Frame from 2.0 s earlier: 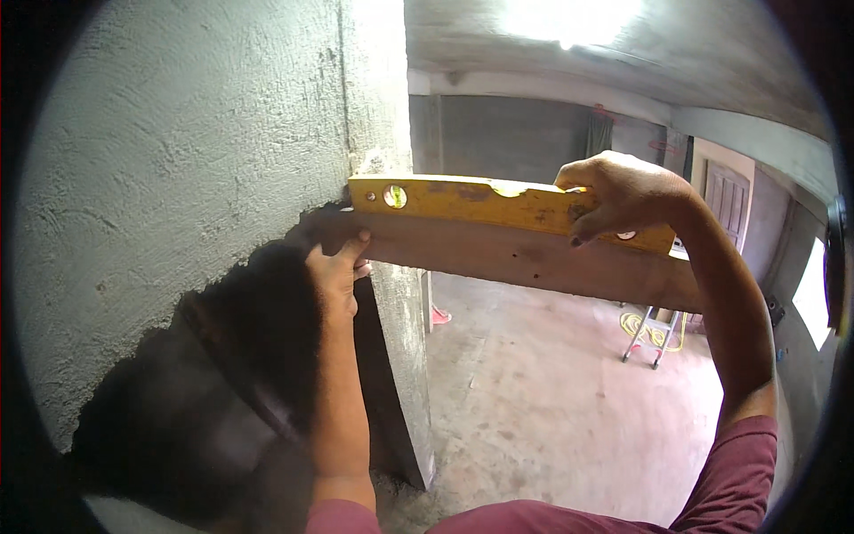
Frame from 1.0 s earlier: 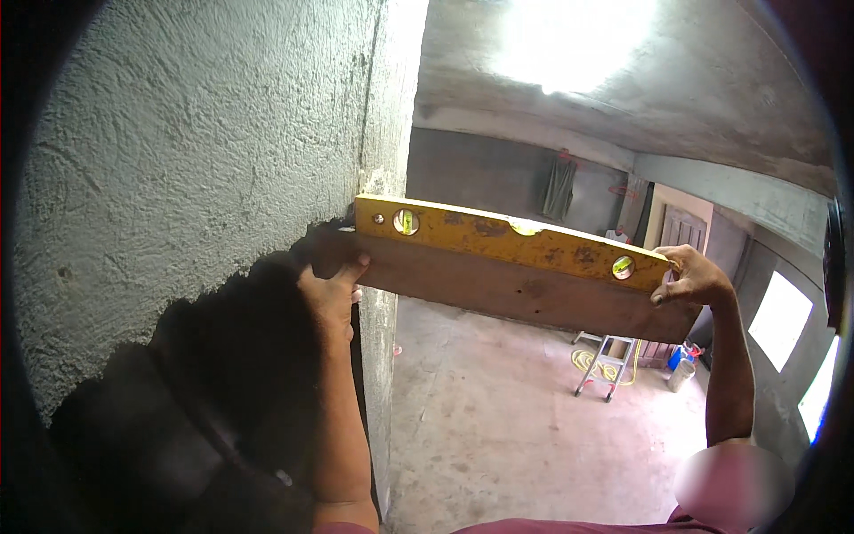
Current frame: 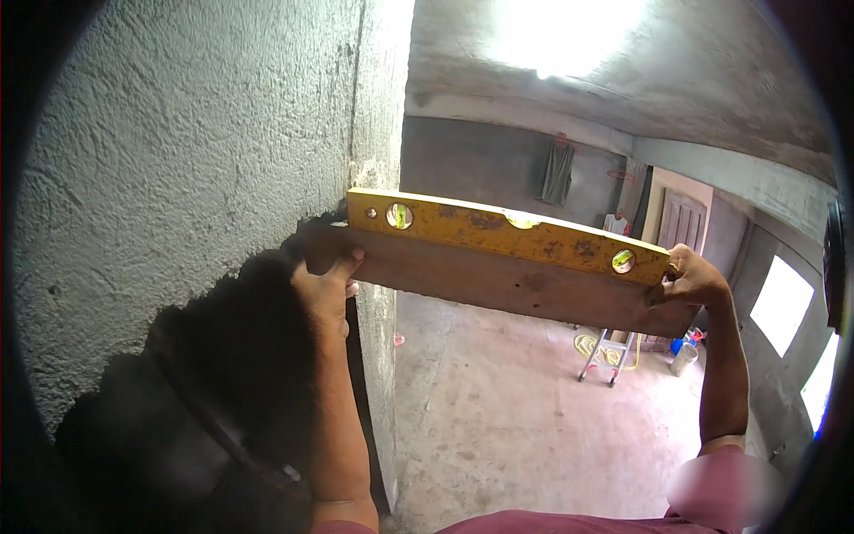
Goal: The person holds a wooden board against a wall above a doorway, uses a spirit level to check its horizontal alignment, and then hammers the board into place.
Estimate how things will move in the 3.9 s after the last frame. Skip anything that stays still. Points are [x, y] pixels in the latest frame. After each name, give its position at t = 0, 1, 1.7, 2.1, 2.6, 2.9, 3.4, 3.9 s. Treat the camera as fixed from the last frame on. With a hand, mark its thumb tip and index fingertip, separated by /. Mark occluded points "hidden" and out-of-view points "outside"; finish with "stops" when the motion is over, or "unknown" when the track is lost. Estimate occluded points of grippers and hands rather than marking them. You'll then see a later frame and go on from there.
yellow spirit level: [515, 234] [513, 234] [512, 230] [750, 160] [724, 240] [707, 311] [696, 343] [683, 339]
long narrow pale wooden plank: [512, 282] [510, 282] [510, 280] [502, 285] [506, 295] [504, 302] [469, 389] [486, 466]
left hand: [359, 249]/[326, 242] [357, 249]/[324, 241] [357, 250]/[329, 243] [354, 251]/[323, 247] [343, 253]/[315, 252] [323, 231]/[317, 251] [332, 358]/[339, 359] [409, 470]/[410, 473]
right hand: [649, 305]/[640, 278] [655, 306]/[644, 272] [626, 259]/[627, 240] [760, 256]/[756, 254] [716, 302]/[708, 280] [708, 327]/[706, 305] [682, 374]/[676, 362] [675, 380]/[672, 366]

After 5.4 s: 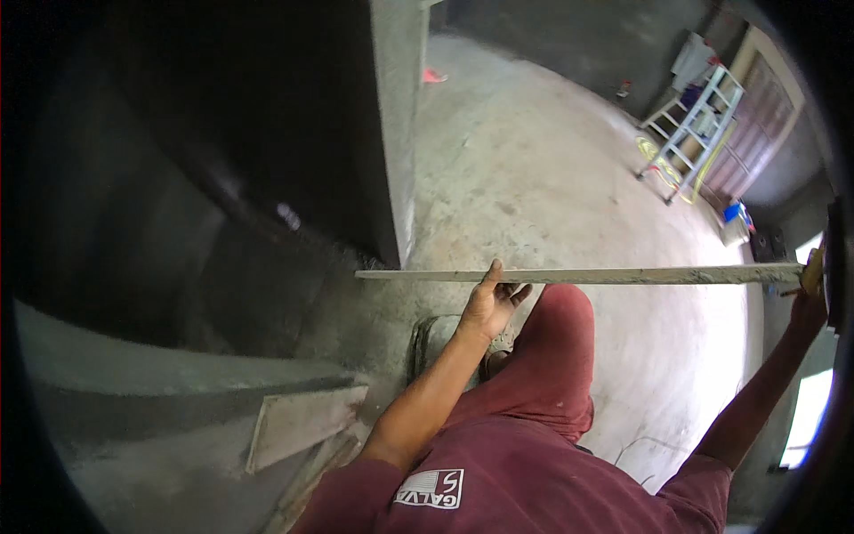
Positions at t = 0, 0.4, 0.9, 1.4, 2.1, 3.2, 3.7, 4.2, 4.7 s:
yellow spirit level: hidden [820, 209] [775, 250] [742, 241] [635, 140] [424, 14] [294, 25] [252, 66] [255, 66]
long narrow pale wooden plank: [580, 276] [603, 302] [641, 234] [625, 140] [467, 67] [348, 144] [341, 152] [350, 148] [350, 124]
pencil: hidden [780, 295] [754, 287] [720, 295] hidden hidden [326, 20] [288, 61] [278, 73]
left hand: [494, 260]/[507, 265] [497, 290]/[504, 294] [571, 242]/[564, 250] [570, 177]/[573, 186] [476, 119]/[477, 115] [374, 166]/[370, 163] [375, 176]/[366, 177] [377, 172]/[369, 176] [408, 156]/[407, 161]

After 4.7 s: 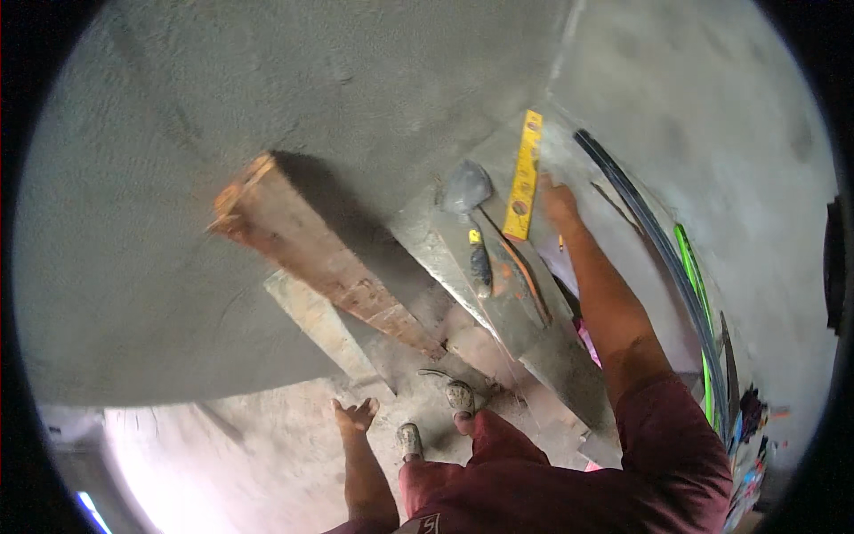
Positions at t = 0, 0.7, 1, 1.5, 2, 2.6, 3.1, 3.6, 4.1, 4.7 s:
claw hammer: [686, 489] [686, 489] [686, 489] [686, 489] [686, 489] [686, 489] [686, 489] [686, 489] [686, 489] [685, 465]
left hand: [329, 404]/[353, 404] [358, 502]/[365, 505] [346, 479]/[357, 470] [269, 533]/[289, 527] [180, 492]/[190, 484] [186, 468]/[202, 474] [292, 528]/[302, 528] [314, 487]/[311, 490] [445, 464]/[442, 456] outside
right hand: [531, 177]/[543, 190] [608, 139]/[596, 132] [346, 497]/[340, 467] outside [172, 531]/[163, 519] [162, 482]/[167, 474] outside outside [670, 516]/[678, 510] [682, 472]/[691, 463]

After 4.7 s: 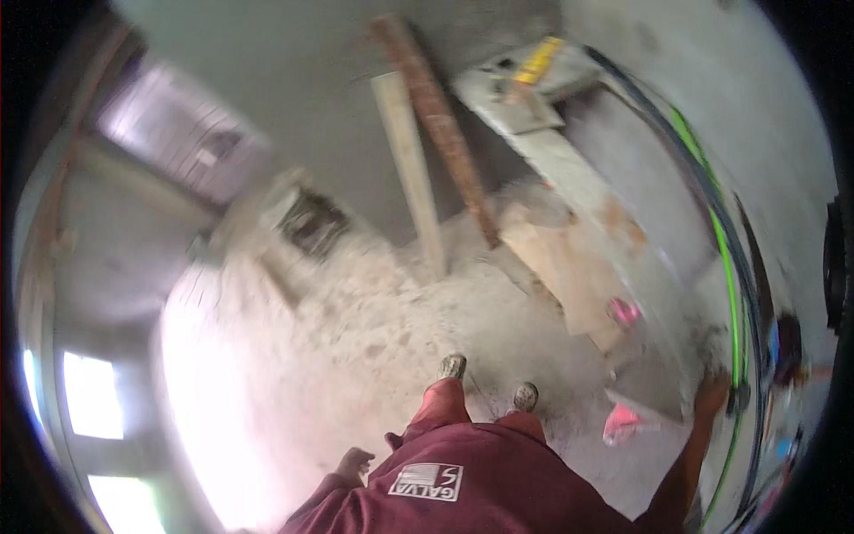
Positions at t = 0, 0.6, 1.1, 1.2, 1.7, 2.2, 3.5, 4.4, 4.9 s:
claw hammer: [714, 367] [695, 327] [695, 324] [695, 322] [675, 310] [340, 329] [313, 233] [263, 222] [235, 260]
left hand: [371, 453]/[370, 455] [345, 376]/[346, 371] [381, 445]/[381, 444] [391, 458]/[391, 460] [367, 425]/[365, 422] [317, 329]/[331, 330] [164, 231]/[169, 224] [224, 191]/[228, 188] [227, 160]/[232, 158]
right hand: [710, 371]/[721, 366] [688, 338]/[702, 328] [695, 319]/[694, 306] [697, 317]/[695, 305] [677, 323]/[680, 309] [338, 334]/[340, 322] [309, 236]/[317, 231] [256, 225]/[260, 228] [230, 258]/[231, 261]

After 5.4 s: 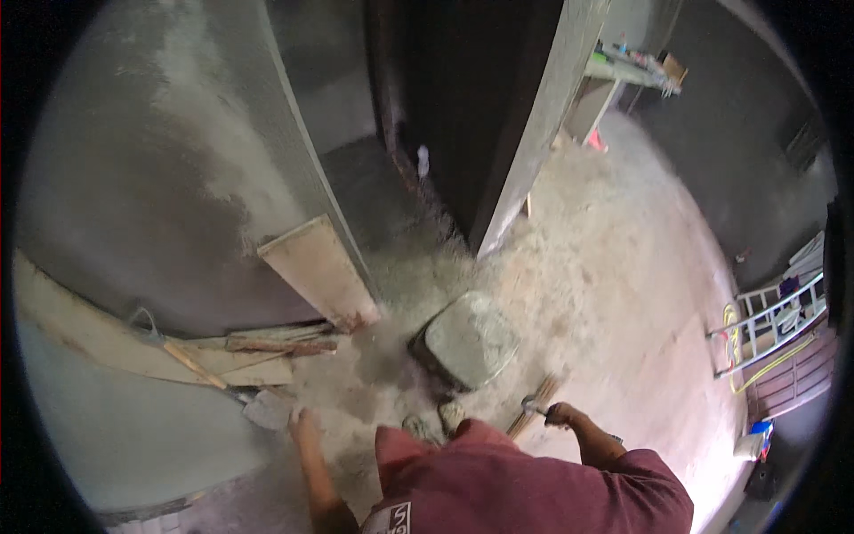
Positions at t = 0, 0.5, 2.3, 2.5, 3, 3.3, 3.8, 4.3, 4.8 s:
claw hammer: [554, 415] [557, 457] [550, 422] [584, 404] [542, 285] [528, 251] [606, 9] hidden hidden
wide plywood board: [320, 274] [320, 274] [368, 361] [382, 359] [409, 236] [408, 72] [451, 69] outside hidden
left hand: [305, 407]/[301, 401] [278, 296]/[262, 291] [347, 378]/[335, 382] [365, 386]/[353, 390] [387, 226]/[366, 224] [374, 56]/[346, 63] [428, 27]/[390, 48] outside outside
right hand: [545, 427]/[550, 425] [544, 464]/[550, 465] [550, 438]/[545, 432] [581, 421]/[577, 412] [544, 304]/[538, 291] [527, 262]/[520, 247] [594, 10]/outside unknown

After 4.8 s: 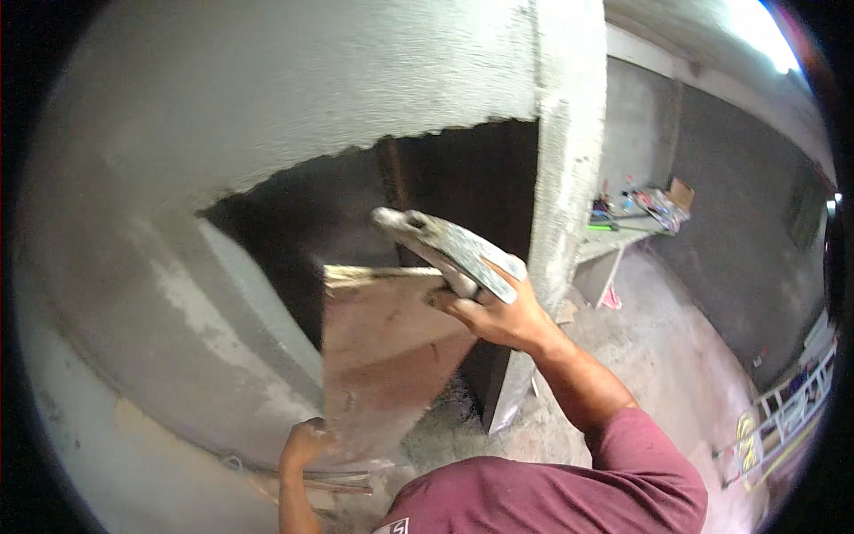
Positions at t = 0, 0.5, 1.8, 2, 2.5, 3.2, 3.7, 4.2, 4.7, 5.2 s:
claw hammer: [456, 267] [607, 140] [615, 155] [609, 157] [570, 190] [514, 121] [513, 133] [495, 144] stops
wide plywood board: [383, 354] [429, 145] [427, 80] [456, 76] [418, 65] [406, 55] [467, 70] [456, 78] [461, 75] [462, 70]
left hand: [343, 437]/[330, 422] [182, 196]/[148, 154] unknown
right hand: [441, 298]/[445, 262] [613, 78]/[604, 81] [612, 72]/[621, 75] [611, 73]/[621, 79] [551, 195]/[550, 198] [502, 112]/[510, 99] [503, 122]/[517, 105] [488, 125]/[487, 123] [486, 130]/[485, 126] [494, 128]/[485, 122]

